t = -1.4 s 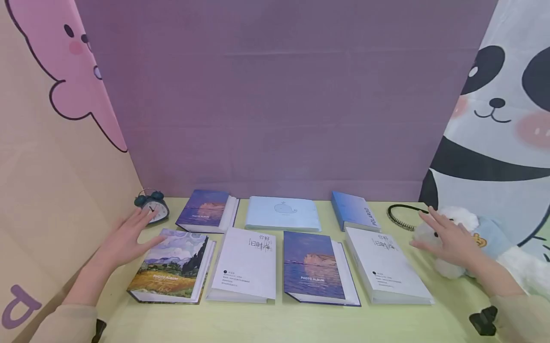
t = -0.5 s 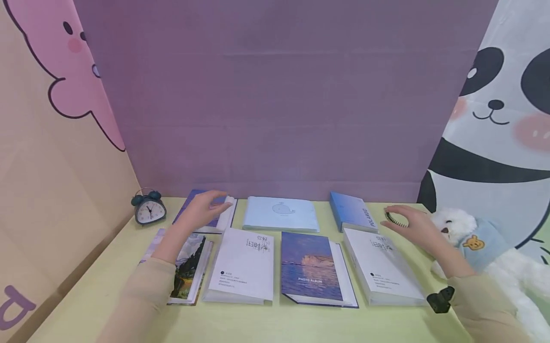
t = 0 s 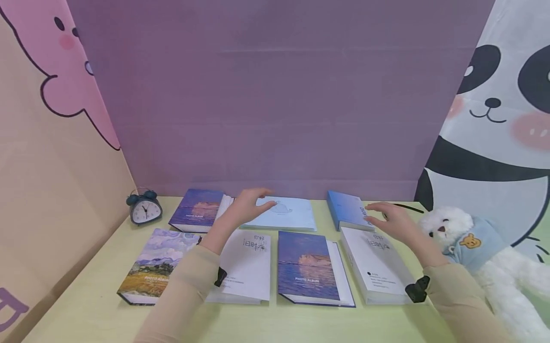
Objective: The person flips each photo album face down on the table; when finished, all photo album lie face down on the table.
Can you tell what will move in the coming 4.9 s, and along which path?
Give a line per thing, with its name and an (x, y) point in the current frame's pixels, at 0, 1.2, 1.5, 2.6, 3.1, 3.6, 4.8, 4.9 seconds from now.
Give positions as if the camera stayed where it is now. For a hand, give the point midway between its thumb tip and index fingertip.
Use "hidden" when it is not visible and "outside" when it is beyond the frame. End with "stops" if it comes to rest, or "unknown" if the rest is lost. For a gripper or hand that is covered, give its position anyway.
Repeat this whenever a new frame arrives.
blue gradient Polaroid photo album: (348, 210) (348, 210) (348, 210) (346, 209) (346, 208) (345, 205) (341, 199) (342, 198)
left hand: (286, 198) (339, 202) (341, 206) (345, 217) (345, 221) (344, 216) (341, 199) (342, 199)
right hand: (372, 212) (359, 211) (357, 212) (352, 220) (355, 219) (355, 212) (353, 197) (355, 197)

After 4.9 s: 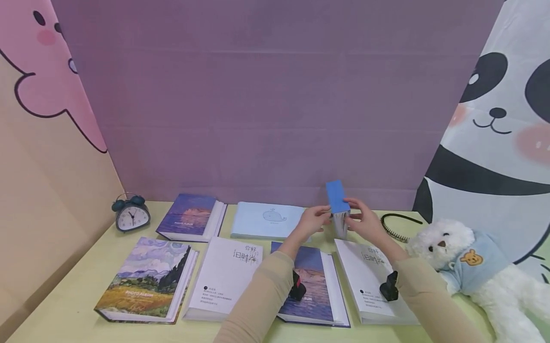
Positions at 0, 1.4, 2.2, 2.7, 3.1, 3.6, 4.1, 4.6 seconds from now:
blue gradient Polaroid photo album: (339, 208) (343, 213) (343, 219) (344, 221) (343, 220) stops
left hand: (339, 208) (346, 231) (343, 236) (344, 235) (344, 232) (332, 212) (300, 201) (269, 203)
right hand: (352, 207) (365, 212) (370, 220) (367, 226) (366, 225) (358, 214) (327, 204) (302, 208)

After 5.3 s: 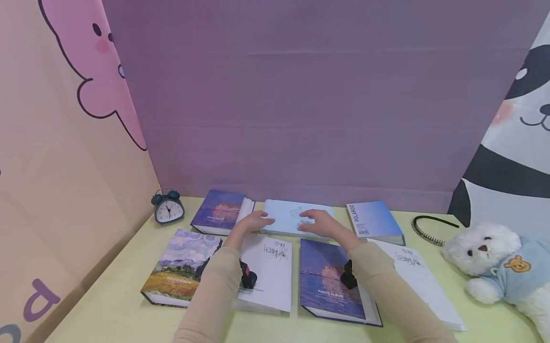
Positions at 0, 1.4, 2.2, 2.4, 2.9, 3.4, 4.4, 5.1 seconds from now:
pale blue whale photo album: (298, 218) (303, 217) (303, 217) (302, 216) (303, 213) (303, 208) (295, 193) (296, 212)
left hand: (282, 215) (276, 207) (277, 202) (278, 202) (297, 214) (305, 214) (296, 206) (293, 219)
right hand: (309, 220) (288, 217) (288, 211) (290, 207) (294, 195) (304, 185) (322, 179) (335, 196)

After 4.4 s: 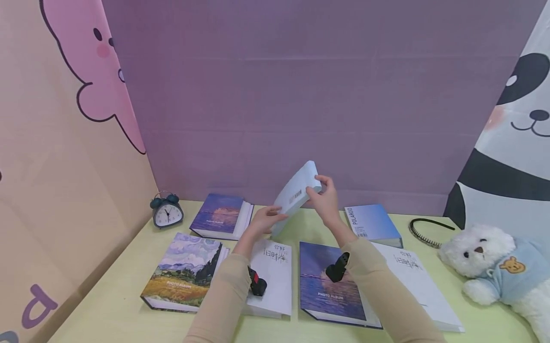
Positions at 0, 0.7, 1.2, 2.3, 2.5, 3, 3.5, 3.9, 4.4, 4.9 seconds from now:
pale blue whale photo album: (295, 195) (296, 215) (297, 218) (299, 220) stops
left hand: (295, 209) (292, 222) (294, 226) (297, 222) (296, 222) (295, 217) (280, 205) (262, 200) (238, 202) (217, 211)
right hand: (320, 182) (334, 198) (340, 214) (336, 231) (335, 230) (335, 224) (323, 211) (301, 204) (273, 207) (254, 218)

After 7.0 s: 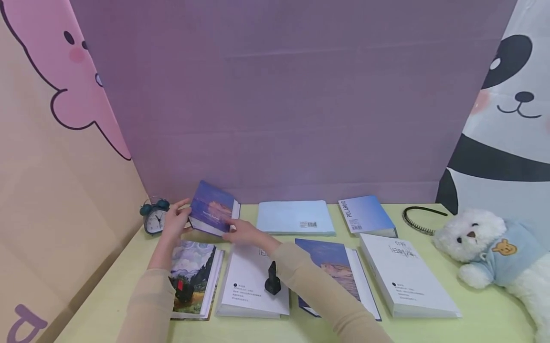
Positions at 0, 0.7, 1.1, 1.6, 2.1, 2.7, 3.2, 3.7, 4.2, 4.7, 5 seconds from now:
purple seascape photo album: (214, 209) (212, 207) (214, 206) (214, 206) (215, 205) (219, 207) (229, 208) (227, 214) (225, 216) (221, 218) (220, 219)
left hand: (203, 202) (205, 201) (204, 197) (207, 197) (218, 203) (221, 206) (231, 215) (229, 220) (230, 223) stops
right hand: (235, 225) (226, 221) (221, 212) (226, 207) (231, 202) (232, 202) (243, 204) (250, 210) (250, 218) (245, 227) (240, 229)

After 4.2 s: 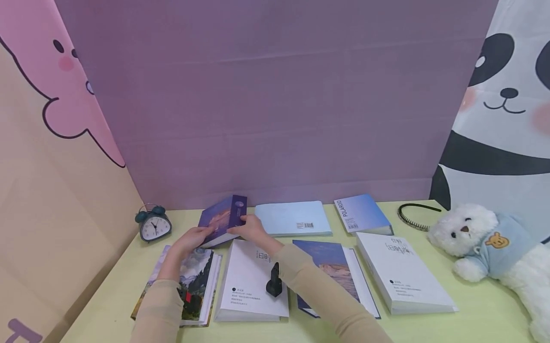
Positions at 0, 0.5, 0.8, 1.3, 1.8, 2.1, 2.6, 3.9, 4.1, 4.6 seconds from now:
left hand: (227, 227) (227, 227) (227, 229) (228, 231) (229, 231) (227, 225) (244, 216) (327, 230) (342, 235) (379, 256)
right hand: (247, 221) (242, 230) (237, 232) (236, 232) (238, 231) (244, 225) (269, 212) (352, 231) (364, 236) (387, 253)

